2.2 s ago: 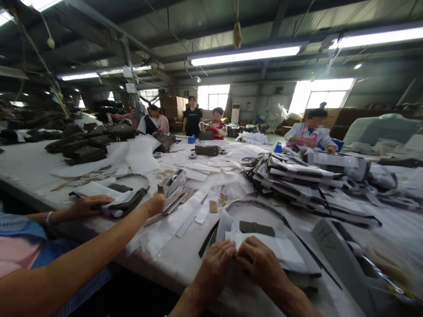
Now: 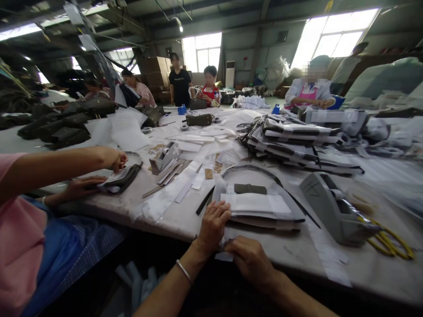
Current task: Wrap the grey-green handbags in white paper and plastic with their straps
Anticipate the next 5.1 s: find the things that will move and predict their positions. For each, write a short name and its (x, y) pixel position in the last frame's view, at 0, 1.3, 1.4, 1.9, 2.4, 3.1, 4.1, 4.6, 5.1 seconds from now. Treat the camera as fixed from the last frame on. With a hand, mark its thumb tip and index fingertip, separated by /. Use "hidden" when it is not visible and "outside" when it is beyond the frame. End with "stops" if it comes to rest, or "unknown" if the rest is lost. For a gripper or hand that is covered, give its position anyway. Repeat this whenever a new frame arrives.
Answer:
left hand: (226, 214)/(233, 215) (221, 200)/(226, 203) (225, 202)/(230, 204) (228, 216)/(233, 208) (234, 217)/(234, 209) (232, 215)/(234, 206) (234, 219)/(236, 208) stops
right hand: (234, 250)/(226, 257) (234, 203)/(232, 204) (234, 202)/(232, 205) (235, 203)/(231, 203) (265, 179)/(263, 178) (349, 201)/(348, 209) unknown

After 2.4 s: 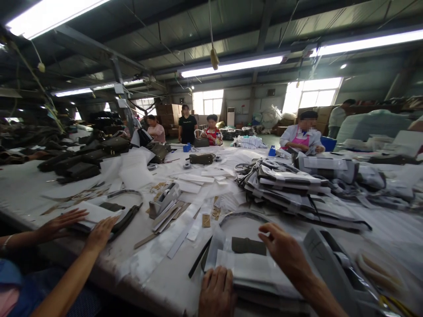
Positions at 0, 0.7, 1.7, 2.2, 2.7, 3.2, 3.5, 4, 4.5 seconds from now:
grey-green handbag wrapped in white paper: (251, 267) (256, 264) (252, 272) (250, 273) (244, 264) (245, 263) (247, 269) (247, 279) (252, 288)
left hand: (232, 285)/(232, 273) (229, 282)/(231, 269) (232, 288)/(233, 271) (231, 288)/(234, 271) (228, 289)/(234, 272) (232, 288)/(235, 271) (237, 282)/(234, 277) (226, 254)/(227, 247) (220, 234)/(216, 229)
right hand: (262, 235)/(260, 234) (357, 272)/(362, 284) unknown

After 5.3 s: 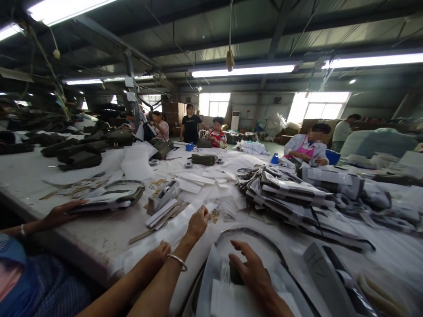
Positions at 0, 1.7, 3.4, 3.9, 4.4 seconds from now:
grey-green handbag wrapped in white paper: (241, 292) (241, 292) (227, 235) (229, 240) (230, 245)
small brown tag in clear plastic sleeve: (213, 214) (211, 226) hidden hidden hidden
left hand: (208, 216)/(209, 217) (217, 227)/(214, 234) (218, 242)/(220, 240) (210, 241)/(213, 241) (211, 234)/(209, 237)
right hand: (231, 255)/(229, 243) (237, 238)/(238, 247) unknown

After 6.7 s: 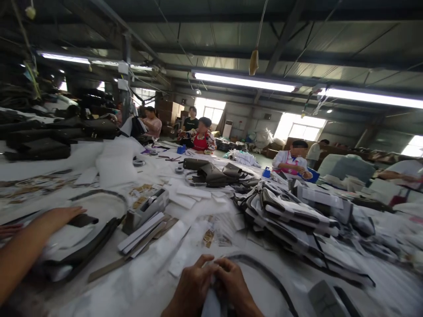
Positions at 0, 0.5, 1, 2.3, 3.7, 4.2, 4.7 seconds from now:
grey-green handbag wrapped in white paper: (241, 306) outside outside outside outside outside outside
small brown tag in clear plastic sleeve: hidden (207, 267) (205, 267) (202, 276) hidden (203, 290) (203, 290)
left hand: (209, 275)/(218, 267) (206, 261)/(203, 270) (205, 255)/(199, 263) (206, 258)/(202, 257) (224, 279)/(218, 285) unknown
right hand: (213, 264)/(213, 268) (217, 265)/(218, 269) (213, 268)/(210, 261) (268, 267)/(267, 266) (243, 273)/(242, 273) (241, 272)/(237, 258) (241, 271)/(238, 258)

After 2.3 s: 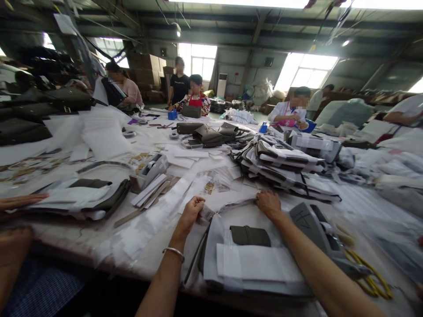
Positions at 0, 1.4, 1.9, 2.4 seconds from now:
left hand: (206, 202)/(203, 202) (222, 212)/(217, 217) unknown
right hand: (257, 200)/(257, 200) (237, 207)/(237, 207) (236, 207)/(233, 199) (236, 206)/(233, 199)

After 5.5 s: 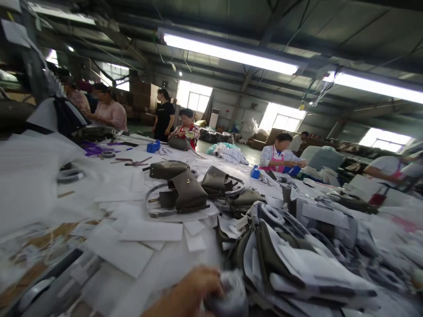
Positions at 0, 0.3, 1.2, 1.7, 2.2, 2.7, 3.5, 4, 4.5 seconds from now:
coiled strap wrapped in plastic: (228, 293) outside outside outside outside outside outside outside outside
left hand: outside/(223, 299) outside outside outside outside outside outside outside outside

